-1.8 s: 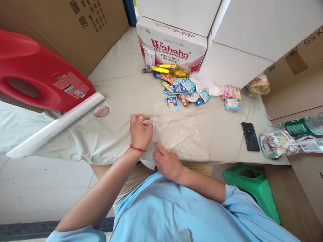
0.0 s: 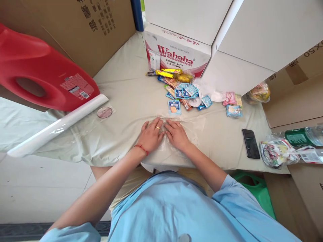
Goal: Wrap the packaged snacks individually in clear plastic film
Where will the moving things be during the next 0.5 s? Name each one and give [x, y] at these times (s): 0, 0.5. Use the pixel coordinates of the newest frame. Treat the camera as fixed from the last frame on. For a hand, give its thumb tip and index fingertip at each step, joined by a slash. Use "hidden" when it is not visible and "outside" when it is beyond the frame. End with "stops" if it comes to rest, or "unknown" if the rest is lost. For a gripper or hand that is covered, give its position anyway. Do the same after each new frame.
clear plastic film sheet: [174, 143] [167, 144]
left hand: [162, 134]/[165, 125] [150, 135]/[154, 128]
right hand: [167, 133]/[163, 126] [178, 133]/[172, 131]

